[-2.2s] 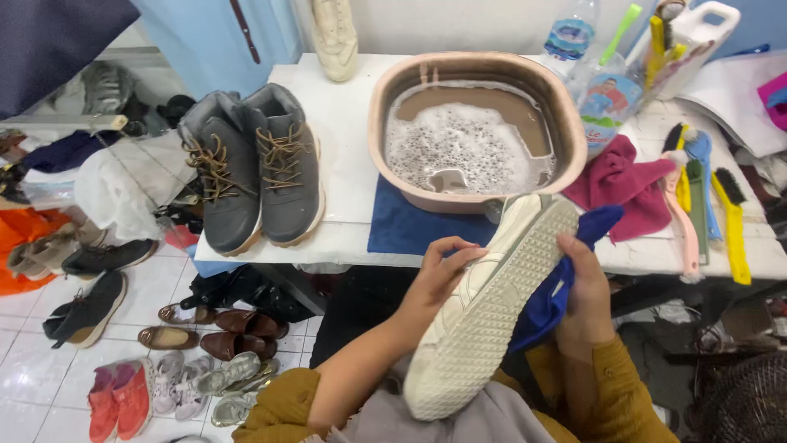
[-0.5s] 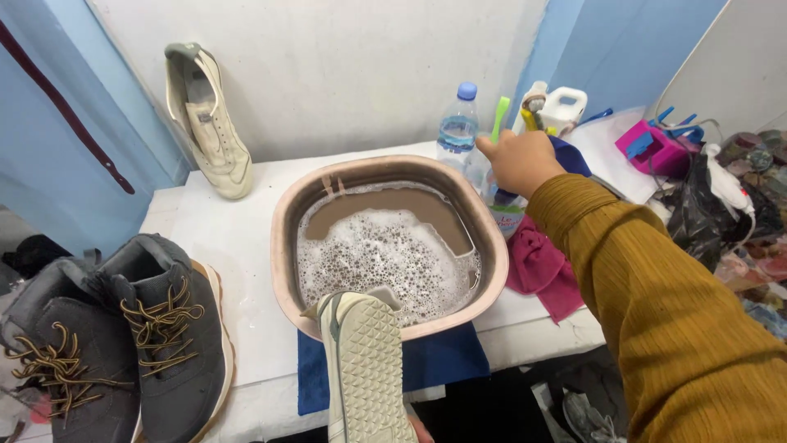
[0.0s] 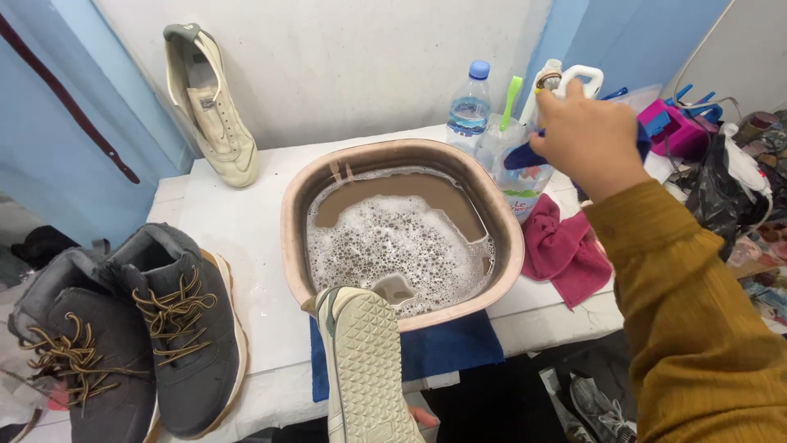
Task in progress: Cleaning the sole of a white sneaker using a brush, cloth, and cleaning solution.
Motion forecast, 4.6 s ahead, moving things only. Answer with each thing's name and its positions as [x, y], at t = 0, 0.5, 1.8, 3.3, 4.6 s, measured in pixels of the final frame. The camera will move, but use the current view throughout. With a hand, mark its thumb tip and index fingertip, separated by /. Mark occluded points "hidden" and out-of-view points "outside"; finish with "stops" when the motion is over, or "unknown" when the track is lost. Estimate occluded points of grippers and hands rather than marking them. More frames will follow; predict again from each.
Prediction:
white sneaker with grey trim: hidden [373, 432] outside outside outside
royal blue cleaning cloth: [526, 155] [571, 188] outside outside outside
right hand: [531, 136]/[551, 105] [553, 193]/[584, 179] outside outside outside

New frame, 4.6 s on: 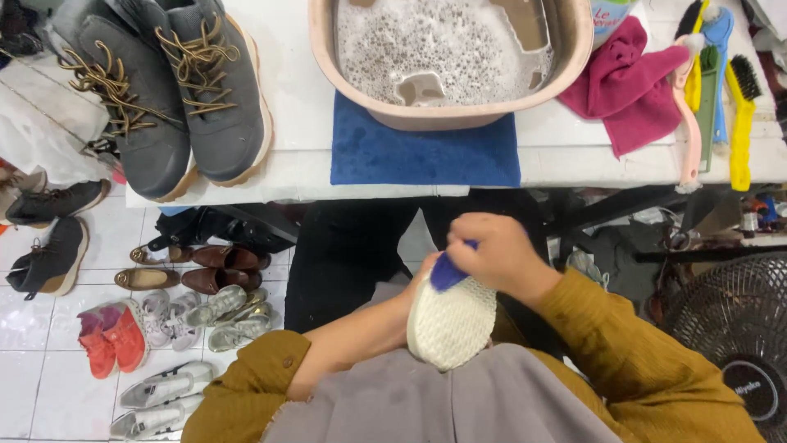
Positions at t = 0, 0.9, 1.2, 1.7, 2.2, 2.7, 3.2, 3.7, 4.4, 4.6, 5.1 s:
white sneaker with grey trim: [450, 320] [410, 288] [349, 281] [241, 278] [453, 255] [454, 251] [443, 233] [481, 232] [505, 259] [498, 256] [491, 259]
royal blue cleaning cloth: [449, 271] [543, 256] [599, 214] [540, 185] [546, 163] [527, 145] [532, 126] [602, 89] [567, 88] [539, 130] [509, 191]
left hand: [452, 237]/[479, 261] [387, 241]/[444, 275] [333, 289]/[401, 280] [337, 270]/[347, 213] [442, 250]/[468, 240] [457, 136]/[473, 75] [379, 155]/[411, 71] [431, 89]/[505, 99] [500, 128]/[556, 130] [482, 120]/[536, 114] [479, 112]/[523, 120]
right hand: [446, 245]/[462, 256] [548, 225]/[550, 240] [575, 211]/[619, 185] [532, 153]/[547, 145] [523, 142]/[529, 115] [498, 150]/[526, 104] [525, 131]/[546, 115] [635, 54]/[640, 58] [556, 55]/[603, 62] [551, 67]/[589, 76] [521, 119]/[549, 126]

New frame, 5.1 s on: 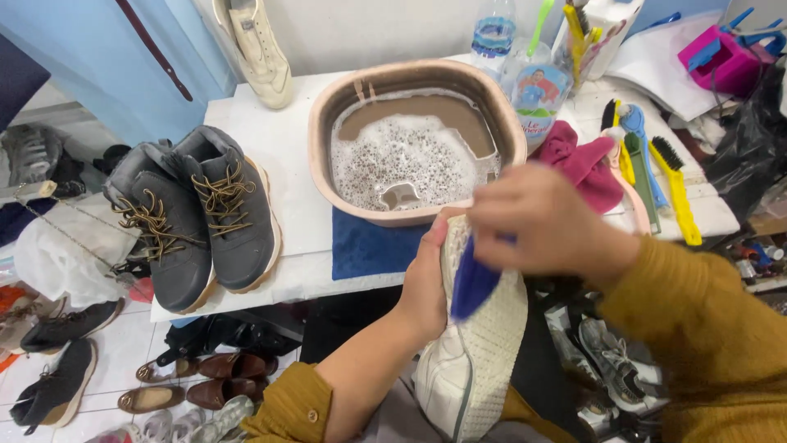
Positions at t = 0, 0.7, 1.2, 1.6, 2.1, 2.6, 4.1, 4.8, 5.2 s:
white sneaker with grey trim: [472, 337] [474, 336] [478, 340] [468, 349] [455, 337] [449, 336] [352, 291] [422, 336] [419, 347]
royal blue cleaning cloth: [473, 278] [477, 291] [481, 218] [449, 338] [482, 248] [478, 320] [531, 194] [498, 317] [487, 326]
left hand: [441, 220]/[476, 222] [441, 219]/[468, 223] [438, 221]/[471, 218] [446, 212]/[473, 216] [418, 220]/[451, 220] [407, 227]/[452, 225] [366, 335]/[372, 293] [432, 389]/[444, 333] [434, 409]/[450, 359]
right hand: [471, 224]/[493, 225] [473, 245]/[501, 247] [462, 204]/[486, 204] [442, 284]/[472, 282] [474, 234]/[497, 237] [472, 279]/[499, 279] [541, 185]/[551, 182] [530, 296]/[527, 295] [513, 304]/[520, 320]

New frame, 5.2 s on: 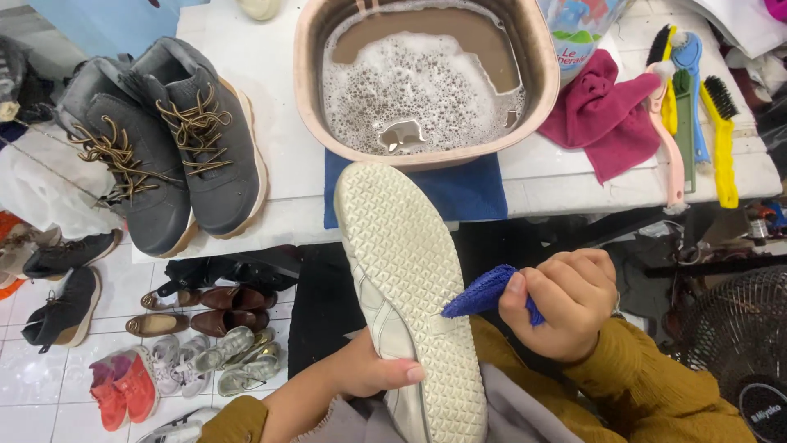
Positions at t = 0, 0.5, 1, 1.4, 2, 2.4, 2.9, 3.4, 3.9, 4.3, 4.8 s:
white sneaker with grey trim: [412, 305] [418, 304] [409, 297] [420, 300] [428, 300] [430, 297] [412, 286] [301, 228] [309, 169] [294, 202] [231, 205]
royal blue cleaning cloth: [488, 293] [490, 303] [494, 302] [476, 310] [478, 311] [481, 300] [591, 170] [608, 159] [635, 146] [572, 145] [547, 153]
small yellow brush: hidden hidden hidden hidden hidden hidden hidden [564, 167] [581, 144] [535, 137] [551, 132]
left hand: [422, 371]/[443, 319] [433, 383]/[458, 335] [424, 380]/[451, 334] [430, 373]/[456, 323] [429, 373]/[456, 315] [431, 372]/[456, 324] [401, 376]/[438, 317] [360, 287]/[340, 242] [348, 221]/[317, 158] [322, 237]/[246, 178] [288, 251]/[222, 194]
right hand: [521, 272]/[526, 289] [523, 280]/[530, 299] [515, 278]/[527, 305] [497, 280]/[510, 301] [496, 278]/[512, 294] [492, 255]/[514, 267] [616, 142]/[608, 165] [616, 143]/[640, 131] [643, 137]/[677, 126] [603, 142]/[636, 129] [545, 140]/[558, 121]

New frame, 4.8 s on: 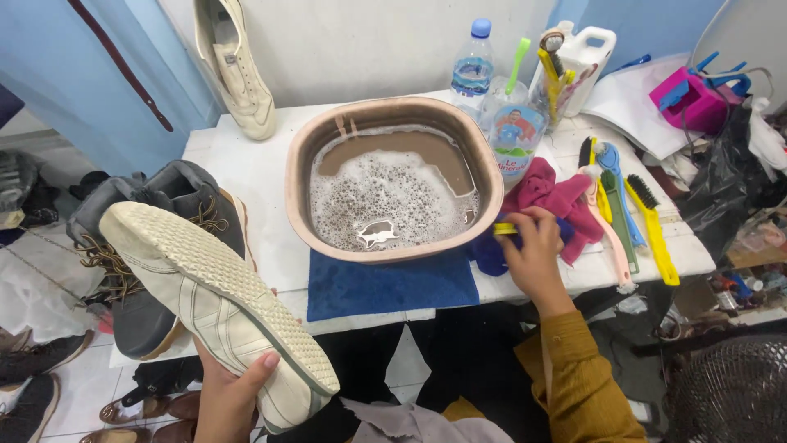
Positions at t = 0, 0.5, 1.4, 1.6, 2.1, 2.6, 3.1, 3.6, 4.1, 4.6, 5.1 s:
white sneaker with grey trim: [221, 310] [224, 319] [347, 183] [349, 190] [365, 200] [368, 198] [374, 200] [377, 206] [378, 208] [381, 204] [384, 202]
royal blue cleaning cloth: [507, 246] [517, 266] [494, 235] stops
small yellow brush: [507, 229] [586, 189] [577, 65] [548, 111] [515, 131] [438, 166] [419, 184] [419, 190] [402, 240] [421, 195] [367, 288]
left hand: [272, 353]/[213, 300] [254, 364]/[280, 302] [364, 197]/[365, 161] [363, 206]/[379, 191] [372, 200]/[384, 165] [376, 195]/[389, 174] [380, 201]/[395, 194] stops
right hand: [503, 236]/[511, 219] [566, 200]/[563, 191] [589, 105]/[585, 82] [580, 104]/[574, 106] [543, 113]/[546, 123] [452, 145]/[469, 150] [448, 161]/[463, 171] [441, 164]/[457, 175] [423, 196]/[440, 204] [438, 177]/[453, 191] [388, 229]/[412, 240]

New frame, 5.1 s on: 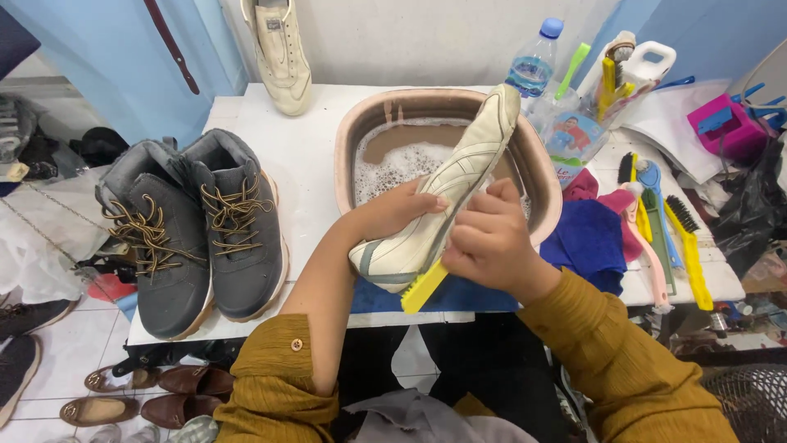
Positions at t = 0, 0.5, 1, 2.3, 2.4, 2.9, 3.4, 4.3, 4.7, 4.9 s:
small yellow brush: [427, 285] [475, 212] [469, 223] [514, 168] [544, 122] [546, 120] [453, 254] [441, 269] [443, 264] [475, 220]
right hand: [454, 227]/[479, 241] [502, 184]/[521, 200] [491, 198]/[511, 211] [574, 130]/[574, 152] [586, 113]/[585, 138] [586, 110]/[595, 134] [486, 207]/[508, 216] [465, 220]/[490, 237] [464, 213]/[492, 230] [495, 193]/[516, 206]

